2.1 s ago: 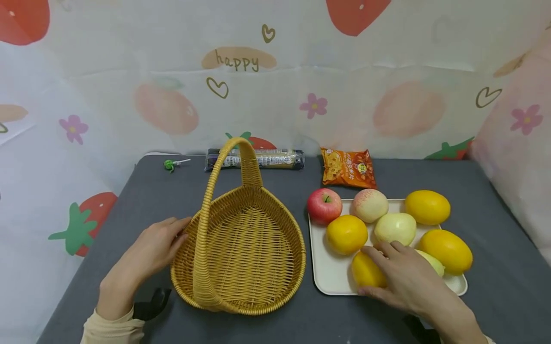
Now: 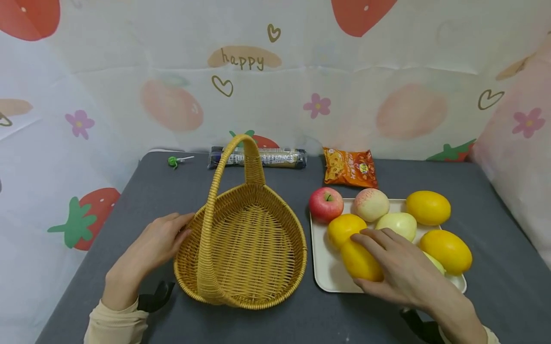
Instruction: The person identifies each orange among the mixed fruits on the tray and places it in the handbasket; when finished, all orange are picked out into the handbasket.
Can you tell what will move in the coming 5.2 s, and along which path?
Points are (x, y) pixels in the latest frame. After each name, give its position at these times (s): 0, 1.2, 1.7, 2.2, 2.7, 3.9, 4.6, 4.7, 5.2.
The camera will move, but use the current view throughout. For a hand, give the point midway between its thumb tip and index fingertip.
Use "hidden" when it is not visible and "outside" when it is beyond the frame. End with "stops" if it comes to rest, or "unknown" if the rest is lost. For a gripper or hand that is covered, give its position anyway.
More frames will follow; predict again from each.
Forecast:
orange: (362, 259) (281, 239) (272, 254) (273, 259) (274, 261) (270, 262) stops
right hand: (345, 251) (272, 237) (260, 253) (260, 258) (261, 258) (295, 235) (412, 220) (421, 221) (429, 233)

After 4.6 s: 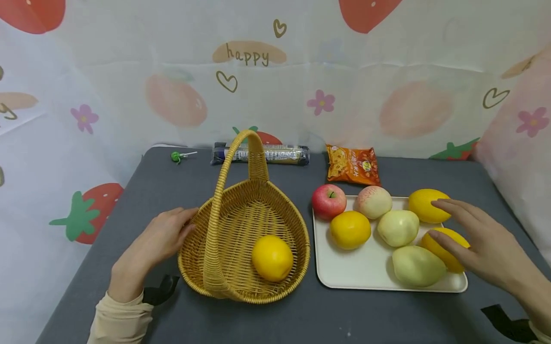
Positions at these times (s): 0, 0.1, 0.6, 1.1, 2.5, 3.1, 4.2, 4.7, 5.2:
orange: (444, 249) (444, 249) (444, 249) (444, 249) (446, 246) (449, 236) (376, 198) (324, 202) (295, 207)
right hand: (415, 218) (424, 219) (431, 232) (423, 237) (423, 236) (430, 226) (361, 197) (312, 203) (285, 208)

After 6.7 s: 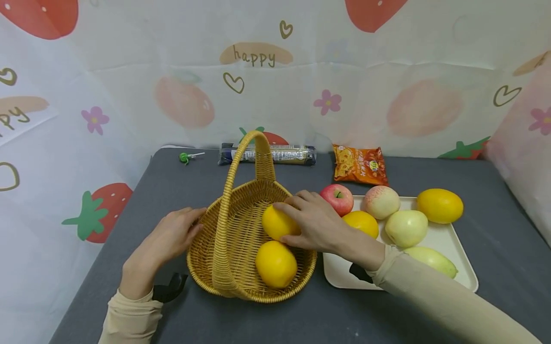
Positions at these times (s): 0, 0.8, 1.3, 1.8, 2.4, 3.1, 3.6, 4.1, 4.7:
right hand: (273, 219) (272, 228) (273, 229) (274, 229) (274, 228) (275, 226) (294, 205) (351, 178) (406, 170)

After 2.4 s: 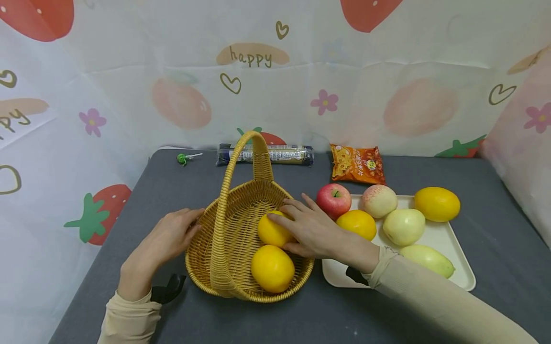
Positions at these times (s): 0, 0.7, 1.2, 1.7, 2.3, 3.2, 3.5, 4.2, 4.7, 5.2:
right hand: (272, 228) (273, 226) (291, 205) (348, 177) (403, 169) (408, 196) (408, 199) (412, 203) (412, 203) (419, 197)

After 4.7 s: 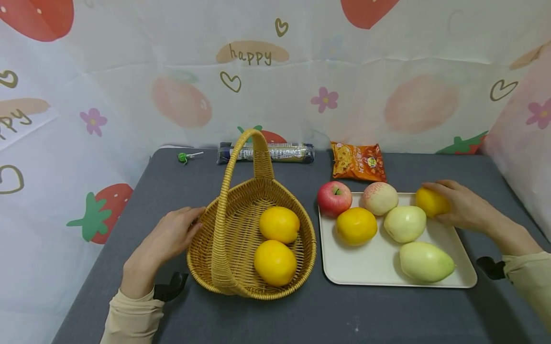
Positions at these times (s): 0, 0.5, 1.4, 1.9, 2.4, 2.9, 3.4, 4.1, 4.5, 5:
orange: (437, 202) (441, 196) (412, 179) (364, 191) (314, 204) (276, 222) (254, 230) (241, 233) (237, 244) (237, 249)
right hand: (413, 200) (420, 195) (393, 181) (350, 192) (304, 207) (269, 224) (249, 231) (236, 233) (235, 244) (236, 250)

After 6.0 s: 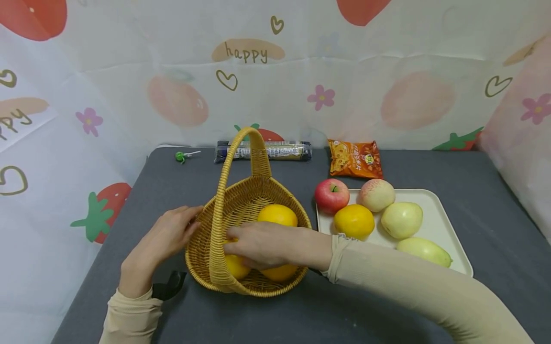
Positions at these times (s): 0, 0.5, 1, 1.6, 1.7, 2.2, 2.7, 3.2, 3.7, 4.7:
right hand: (235, 252) (235, 252) (236, 253) (235, 252) (235, 252) (247, 235) (295, 214) (334, 219) (337, 226) (340, 228)

